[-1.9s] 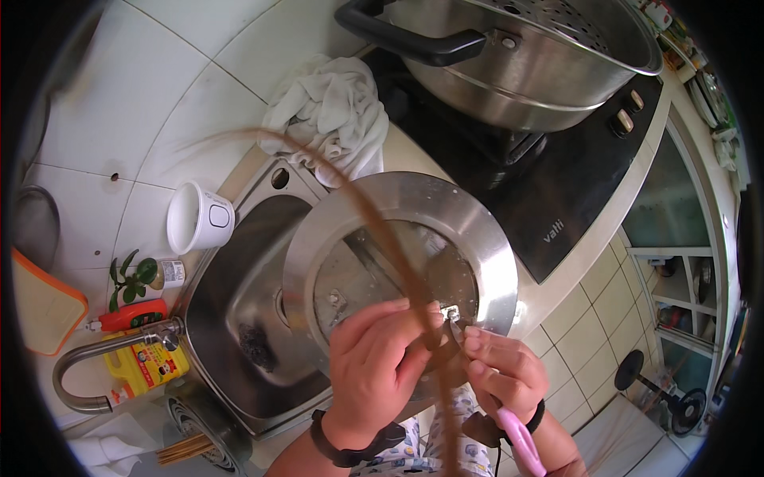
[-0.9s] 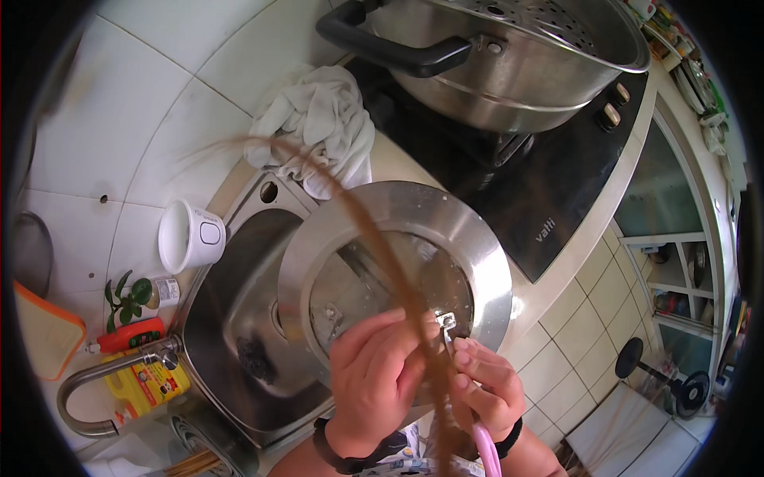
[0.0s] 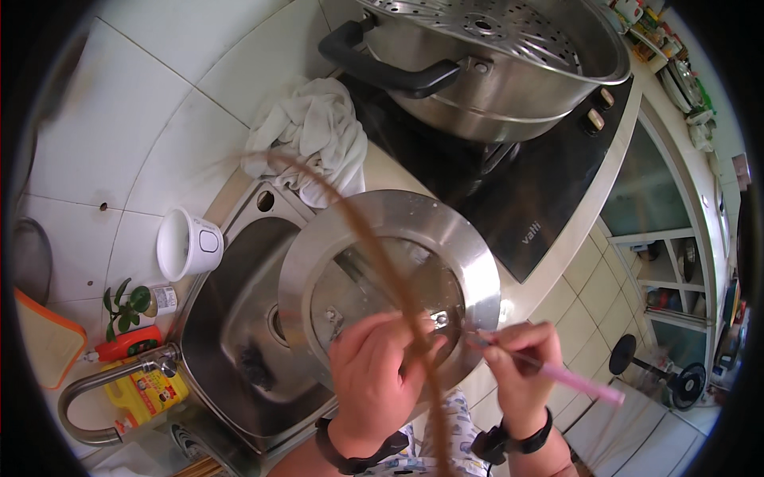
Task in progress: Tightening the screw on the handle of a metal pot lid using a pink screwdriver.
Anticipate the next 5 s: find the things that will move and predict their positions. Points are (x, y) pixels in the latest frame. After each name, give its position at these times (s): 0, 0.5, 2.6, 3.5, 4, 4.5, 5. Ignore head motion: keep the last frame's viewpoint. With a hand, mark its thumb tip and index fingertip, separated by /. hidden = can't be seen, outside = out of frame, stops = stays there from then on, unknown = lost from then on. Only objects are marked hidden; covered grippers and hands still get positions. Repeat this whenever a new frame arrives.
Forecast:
steel and glass pot lid: (388, 298) (370, 308) (372, 305) (373, 305) (374, 309) stops
pink-handled knife: (549, 370) (512, 330) (509, 338) (515, 341) (513, 341) (509, 345) (511, 347)
left hand: (421, 344)/(418, 328) (385, 374)/(385, 358) (395, 376)/(393, 356) (391, 373)/(391, 353) (383, 365)/(388, 346) stops
right hand: (475, 352)/(500, 346) (440, 357)/(451, 344) (435, 369)/(427, 358) (436, 367)/(433, 358) (437, 363)/(432, 353) (444, 355)/(441, 348) (444, 356)/(439, 347)

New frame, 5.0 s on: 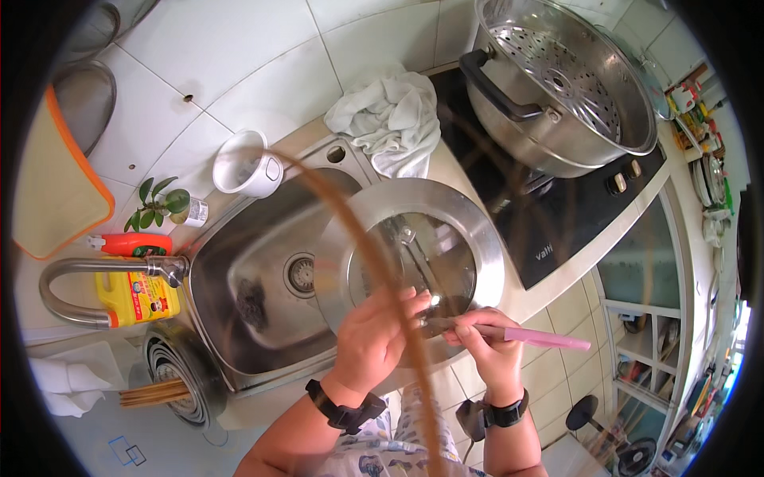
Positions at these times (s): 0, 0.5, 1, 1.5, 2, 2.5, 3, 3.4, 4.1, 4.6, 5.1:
steel and glass pot lid: (409, 274) (412, 274) (408, 272) (318, 279) (279, 284) (287, 279) stops
pink-handled knife: (512, 334) (512, 334) (517, 346) (520, 358) (379, 326) (266, 286) (282, 309) (318, 306) (460, 232) (446, 232) (446, 232)
steel wool scrubber: (251, 303) (251, 303) (251, 303) (251, 303) (251, 303) (251, 303) (251, 303) (251, 303) (251, 303) (251, 303) (235, 288)
left hand: (410, 317)/(421, 299) (411, 318)/(423, 298) (410, 314)/(419, 298) (285, 292)/(283, 281) (272, 280)/(262, 267) (182, 259)/(205, 262) (241, 295)/(254, 290) (260, 293)/(266, 285) (206, 267)/(214, 270) (263, 296)/(247, 286) (244, 304)/(233, 302)
right hand: (455, 327)/(453, 319) (458, 326)/(455, 319) (467, 339)/(466, 332) (481, 339)/(470, 334) (349, 316)/(352, 302) (251, 281)/(257, 273) (266, 303)/(270, 290) (305, 297)/(308, 283) (467, 234)/(453, 217) (369, 325)/(355, 308) (335, 319)/(327, 299)

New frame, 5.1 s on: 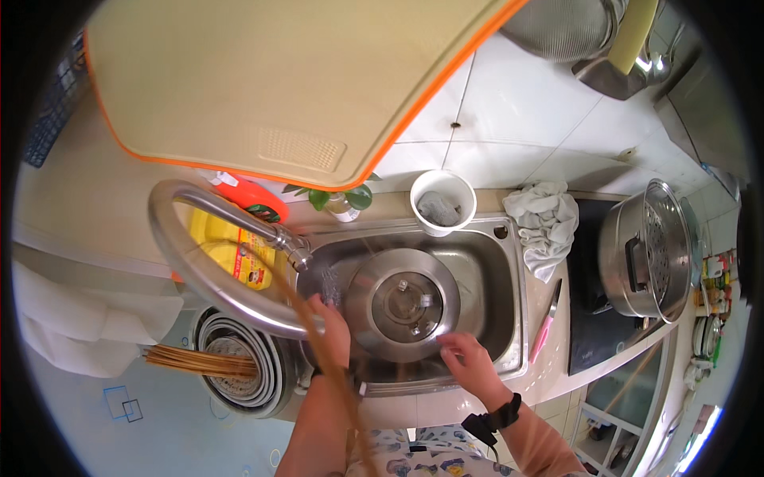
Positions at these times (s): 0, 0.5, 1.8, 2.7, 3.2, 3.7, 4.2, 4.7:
steel and glass pot lid: (403, 305) (399, 304) (404, 300) (389, 307) (388, 306) (388, 306) (394, 303) (386, 307)
steel wool scrubber: (328, 286) (442, 292) hidden (419, 299) (410, 315) (403, 307) (395, 300) (387, 292)
left hand: (331, 304)/(319, 297) (426, 335)/(411, 319) (407, 298)/(370, 268) (402, 314)/(353, 273) (281, 247)/(306, 255) (320, 269)/(323, 266) (404, 313)/(364, 279) (408, 317)/(367, 277)
right hand: (439, 356)/(438, 337) (449, 286)/(449, 272) (384, 281)/(386, 278) (414, 302)/(414, 293) (398, 316)/(397, 309) (375, 316)/(377, 307) (383, 284)/(384, 279) (384, 278)/(386, 276)

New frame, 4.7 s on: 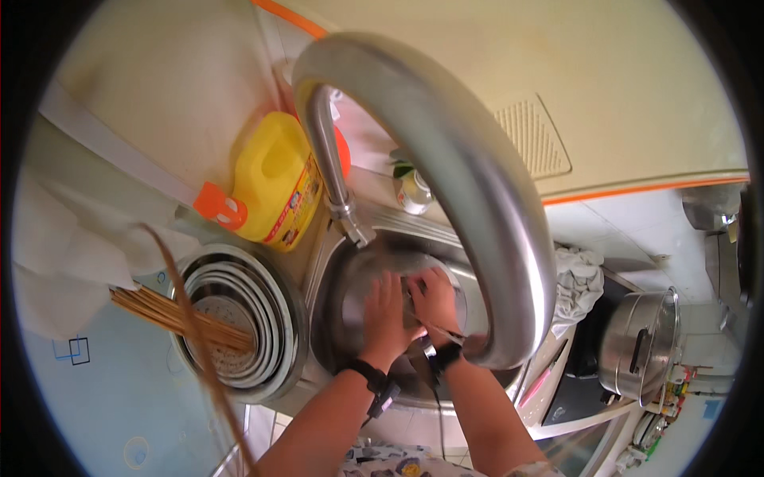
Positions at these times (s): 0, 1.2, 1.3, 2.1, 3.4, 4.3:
right hand: (414, 283)/(416, 281) (417, 292)/(419, 291) (416, 291)/(419, 290) (446, 283)/(447, 279) (421, 298)/(420, 286) (420, 291)/(422, 288)

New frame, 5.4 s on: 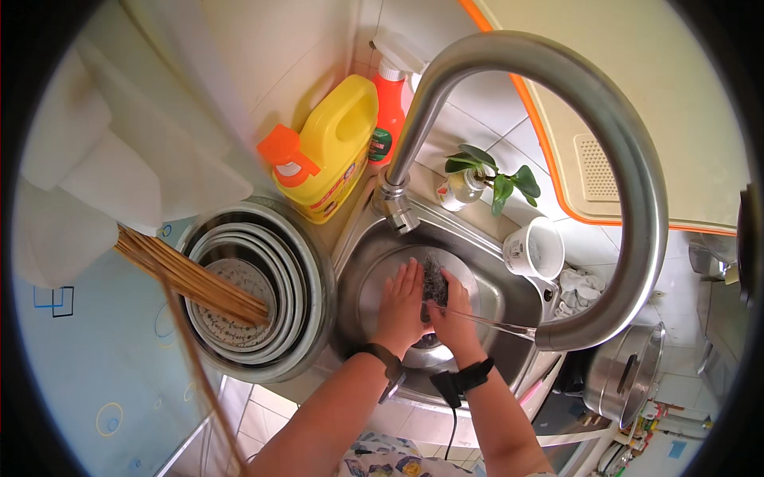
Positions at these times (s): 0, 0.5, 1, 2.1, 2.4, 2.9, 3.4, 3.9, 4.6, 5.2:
steel wool scrubber: (433, 289) (435, 293) (459, 286) (456, 327) (455, 337) (413, 327) (413, 337) (419, 338) (424, 324) (423, 338)
left hand: (436, 325)/(420, 265) (429, 328)/(418, 269) (430, 328)/(418, 265) (422, 328)/(412, 265) (405, 329)/(410, 282) (404, 352)/(413, 299) (399, 349)/(411, 296) (405, 351)/(416, 295) (403, 345)/(416, 294) (409, 353)/(417, 295)
right hand: (442, 296)/(452, 272) (431, 302)/(439, 285) (452, 290)/(461, 267) (435, 309)/(439, 297) (442, 338)/(459, 318) (417, 335)/(421, 320) (415, 336)/(423, 324) (427, 344)/(435, 333) (420, 333)/(429, 323) (428, 341)/(439, 330)

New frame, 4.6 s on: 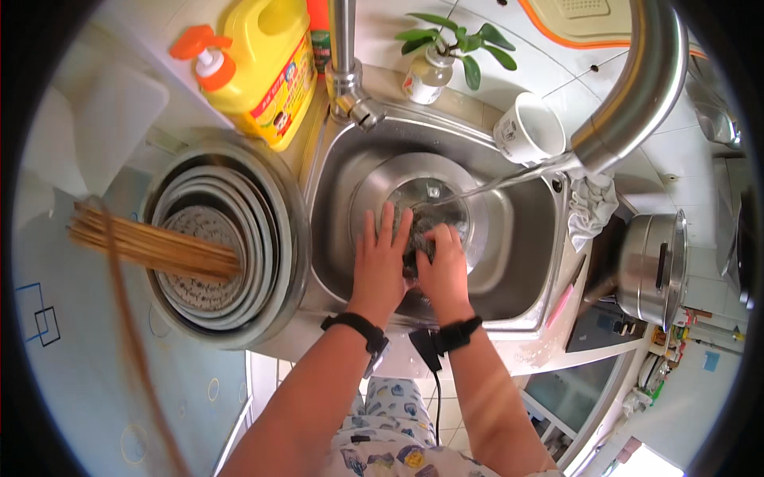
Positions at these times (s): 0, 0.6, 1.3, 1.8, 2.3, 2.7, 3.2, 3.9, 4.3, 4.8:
steel wool scrubber: (423, 243) (426, 260) (457, 218) (450, 242) (410, 260) (456, 227) hidden hidden hidden (463, 228)
left hand: (406, 274)/(404, 211) (415, 281)/(406, 211) (419, 282)/(396, 212) (419, 284)/(389, 215) (413, 279)/(383, 213) (411, 281)/(380, 213) (429, 284)/(404, 224) (429, 282)/(404, 219) (431, 282)/(405, 221) (428, 274)/(416, 233)
right hand: (420, 255)/(427, 240) (432, 262)/(440, 246) (450, 237)/(448, 218) (465, 255)/(448, 233) (412, 273)/(402, 252) (449, 240)/(454, 216) (470, 239)/(454, 215) (475, 238)/(458, 208) (472, 234)/(458, 206) (466, 251)/(458, 217)

